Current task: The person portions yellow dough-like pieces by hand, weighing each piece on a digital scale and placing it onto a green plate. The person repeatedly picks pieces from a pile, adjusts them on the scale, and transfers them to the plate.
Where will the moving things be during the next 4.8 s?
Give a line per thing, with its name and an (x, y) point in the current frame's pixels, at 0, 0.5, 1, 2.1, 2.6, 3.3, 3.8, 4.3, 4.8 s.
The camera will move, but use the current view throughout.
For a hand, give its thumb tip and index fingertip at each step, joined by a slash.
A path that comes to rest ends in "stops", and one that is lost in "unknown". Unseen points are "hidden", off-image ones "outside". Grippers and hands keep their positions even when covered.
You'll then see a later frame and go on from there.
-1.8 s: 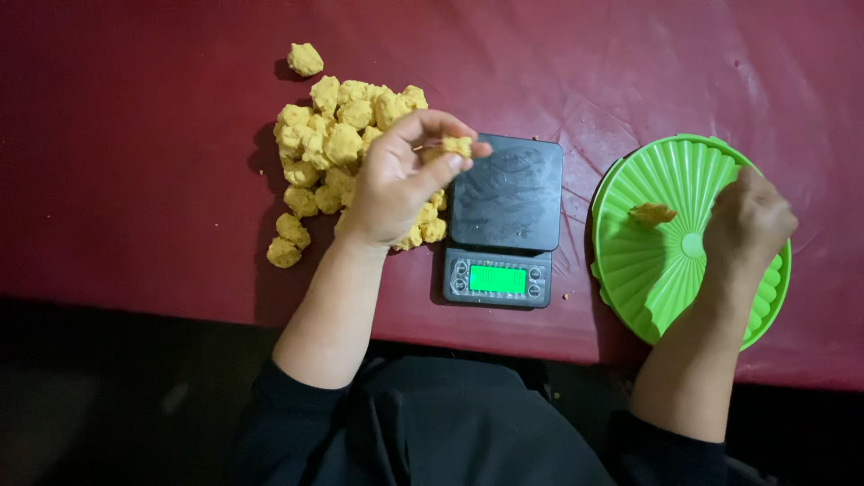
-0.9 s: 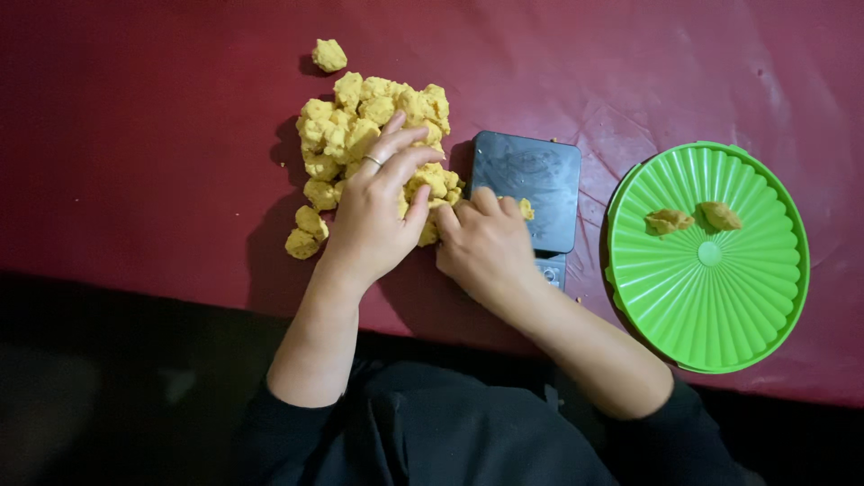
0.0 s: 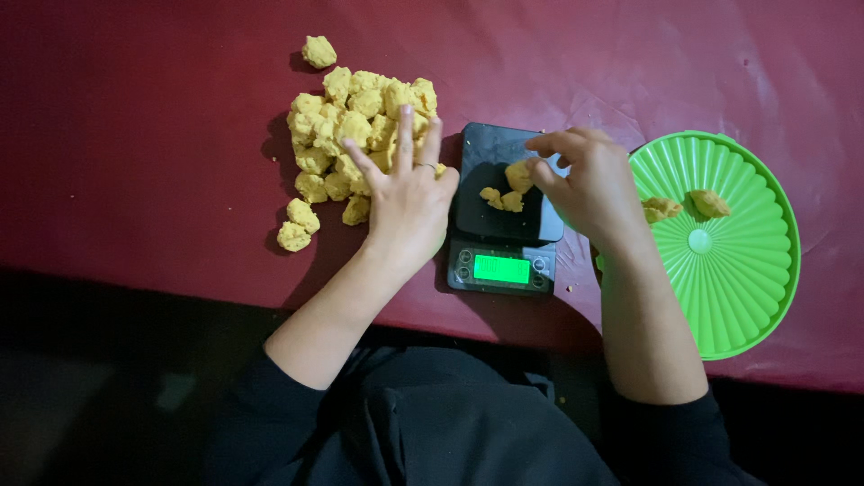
yellow dough chunk: (440, 171) (441, 164) (440, 166) (440, 183) (428, 174) (415, 178) (443, 184) (472, 191) (468, 182)
left hand: (432, 194)/(449, 187) (436, 182)/(445, 179) (430, 179)/(442, 184) (455, 198)/(439, 174) (439, 190)/(425, 166) (427, 188)/(427, 164) (493, 183)/(506, 160) (518, 194)/(517, 162) (496, 179)/(494, 160)
right hand: (528, 164)/(529, 145) (540, 192)/(541, 162) (532, 197)/(531, 163) (475, 195)/(480, 172) (522, 181)/(511, 144) (518, 209)/(515, 199) (553, 197)/(554, 172) (515, 187)/(517, 172) (525, 191)/(524, 171)

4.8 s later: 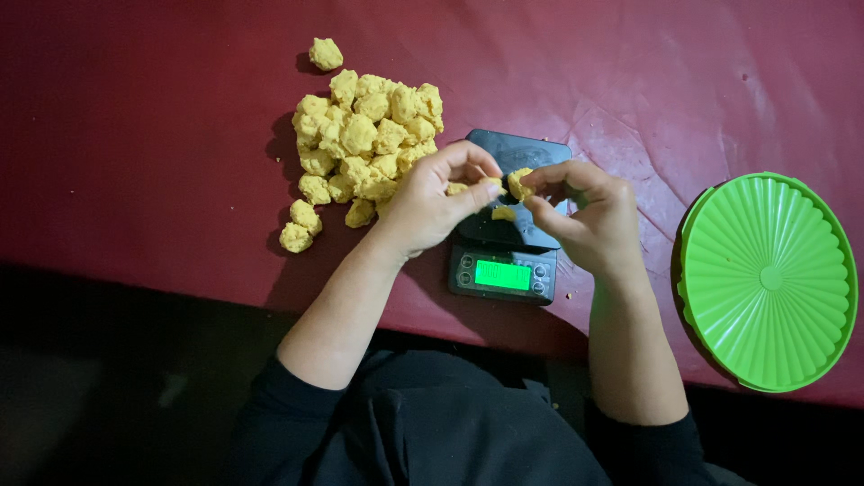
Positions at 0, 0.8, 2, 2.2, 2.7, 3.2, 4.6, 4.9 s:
yellow dough lump: (520, 184) (520, 184) (602, 172) (659, 199) (768, 263) (776, 252) stops
yellow dough chunk: (473, 188) (475, 153) (468, 156) (450, 145) (412, 147) (424, 146) (477, 162) (480, 163)
yellow dough lump: (419, 230) (419, 230) (419, 230) (419, 230) (419, 230) (409, 230) (507, 186) (507, 186)
left hand: (500, 186)/(499, 167) (484, 158)/(486, 134) (476, 162)/(481, 139) (453, 148)/(463, 129) (416, 154)/(422, 130) (434, 153)/(430, 120) (483, 178)/(493, 150) (490, 171)/(484, 146)
right hand: (528, 199)/(528, 179) (555, 202)/(555, 170) (597, 186)/(607, 141) (658, 181)/(662, 195) (796, 244)/(794, 253) (425, 237)/(411, 226) (553, 182)/(540, 161) (563, 180)/(553, 164)

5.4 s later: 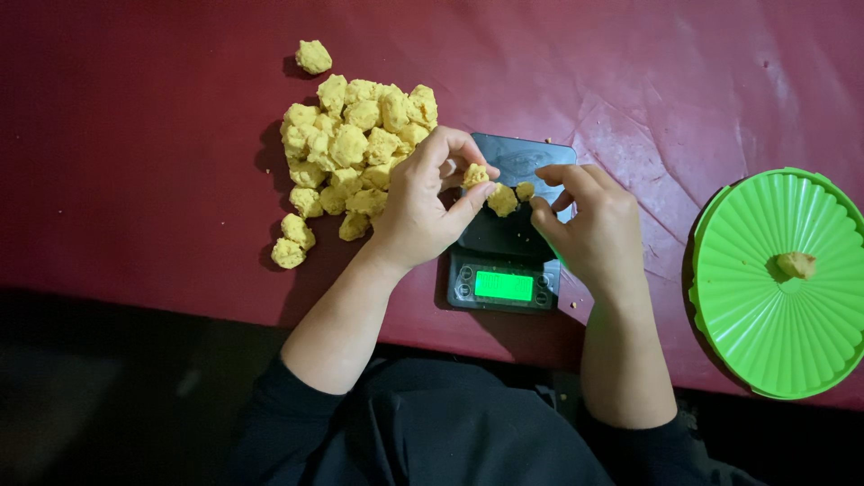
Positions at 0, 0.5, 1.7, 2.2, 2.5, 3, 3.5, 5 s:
yellow dough chunk: (475, 175) (477, 178) (483, 186) (483, 206) (482, 208) (478, 187) (476, 185) (475, 177)
left hand: (491, 182)/(478, 162) (492, 186)/(480, 160) (498, 186)/(497, 169) (507, 213)/(504, 195) (507, 220)/(507, 202) (495, 190)/(491, 174) (493, 189)/(489, 175) (488, 181)/(482, 168)
right hand: (539, 198)/(540, 176) (530, 212)/(530, 194) (526, 191)/(518, 186) (511, 210)/(502, 203) (509, 208)/(505, 208) (532, 189)/(526, 186) (540, 189)/(536, 184) (552, 176)/(562, 196)

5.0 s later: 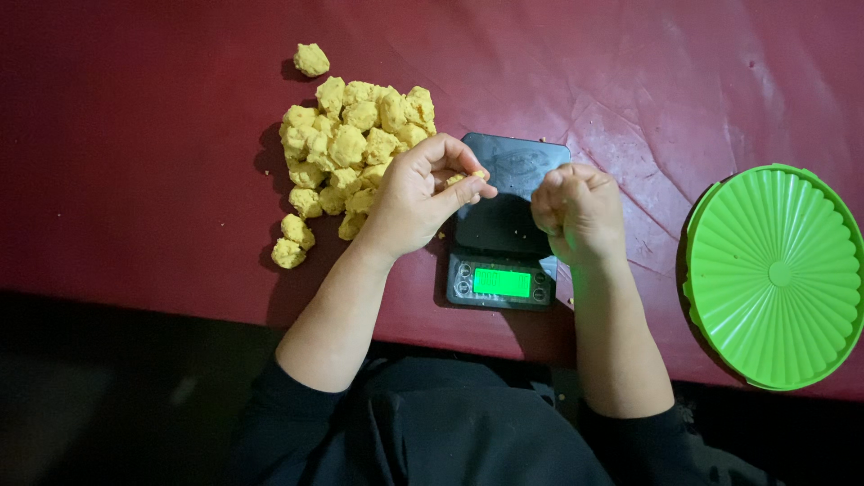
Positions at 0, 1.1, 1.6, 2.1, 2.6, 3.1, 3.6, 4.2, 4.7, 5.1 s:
yellow dough chunk: (473, 177) (473, 177) (354, 131) (384, 142) (492, 206) (496, 213) (473, 188) (460, 174) (451, 169) (443, 163)
yellow dough lump: hidden hidden (414, 213) (489, 201) (518, 205) (518, 205) (513, 202) (512, 202) (512, 195) (566, 181)
left hand: (485, 181)/(479, 168) (490, 181)/(484, 167) (354, 129)/(340, 122) (392, 141)/(382, 130) (505, 214)/(496, 172) (513, 226)/(506, 198) (481, 202)/(480, 178) (469, 181)/(463, 163) (460, 176)/(453, 160) (453, 168)/(443, 153)
right hand: (548, 175)/(557, 196) (651, 145)/(642, 133) (414, 240)/(431, 208) (484, 216)/(501, 188) (508, 222)/(496, 198) (514, 217)/(507, 215) (506, 202)/(503, 191) (547, 226)/(532, 174) (508, 209)/(495, 177) (607, 162)/(606, 140)

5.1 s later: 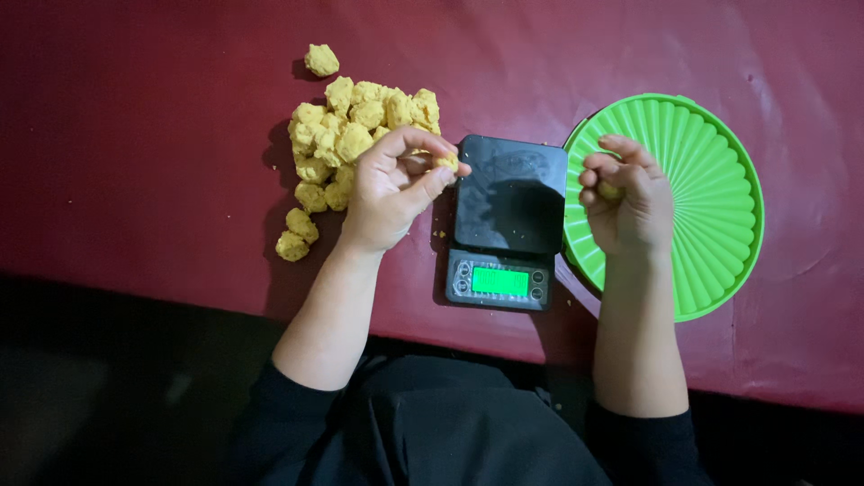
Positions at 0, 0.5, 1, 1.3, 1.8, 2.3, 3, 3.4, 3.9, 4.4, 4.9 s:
yellow dough lump: (566, 185) (638, 168) (628, 176) (628, 176) (628, 176) (628, 176) hidden hidden hidden hidden hidden
yellow dough lump: hidden hidden (444, 180) (513, 196) (514, 196) (515, 196) (515, 196) (515, 196) (512, 199) (533, 188) hidden
left hand: (456, 168)/(448, 152) (386, 174)/(377, 156) (377, 173)/(364, 158) (439, 190)/(427, 172) (502, 215)/(495, 191) (489, 205)/(488, 185) (484, 205)/(482, 186) (483, 203)/(481, 184) (480, 203)/(480, 186) (476, 196)/(473, 178) (478, 196)/(476, 177)
right hand: (607, 168)/(606, 147) (621, 151)/(633, 141) (441, 194)/(433, 174) (515, 185)/(508, 163) (503, 214)/(489, 206) (513, 202)/(515, 187) (537, 194)/(531, 187) (538, 191)/(529, 189) (517, 226)/(505, 174) (517, 206)/(526, 167) (556, 166)/(562, 201)

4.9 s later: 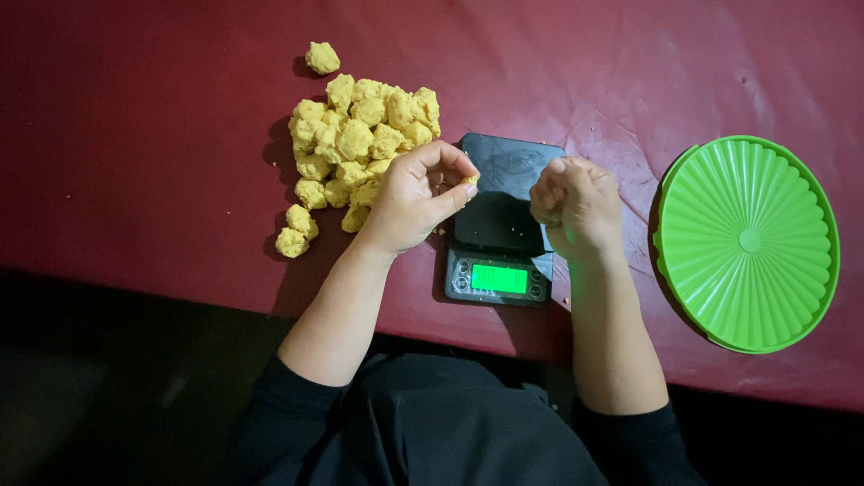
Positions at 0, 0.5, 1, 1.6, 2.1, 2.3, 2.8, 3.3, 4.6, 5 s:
green ribbed plastic plate: (749, 242) (751, 242) (709, 213) stops
large yellow dough clump: hidden hidden (426, 179) (405, 182) (424, 169) (446, 165) (462, 192) (470, 216) (467, 202) (480, 202)
yellow dough lump: hidden hidden hidden hidden hidden hidden (509, 193) (530, 185) stops
left hand: (477, 188)/(475, 170) (479, 190)/(474, 181) (402, 134)/(398, 118) (365, 133)/(363, 125) (375, 132)/(370, 122) (398, 138)/(400, 124) (482, 193)/(476, 158) (473, 176)/(481, 148) (490, 211)/(482, 192) (500, 209)/(491, 182)
right hand: (554, 160)/(560, 195) (689, 195)/(689, 198) (582, 160)/(596, 129) (420, 213)/(412, 161) (429, 195)/(436, 140) (459, 178)/(482, 118) (494, 210)/(506, 165) (534, 179)/(548, 188) (559, 186)/(544, 172) (522, 203)/(528, 183)

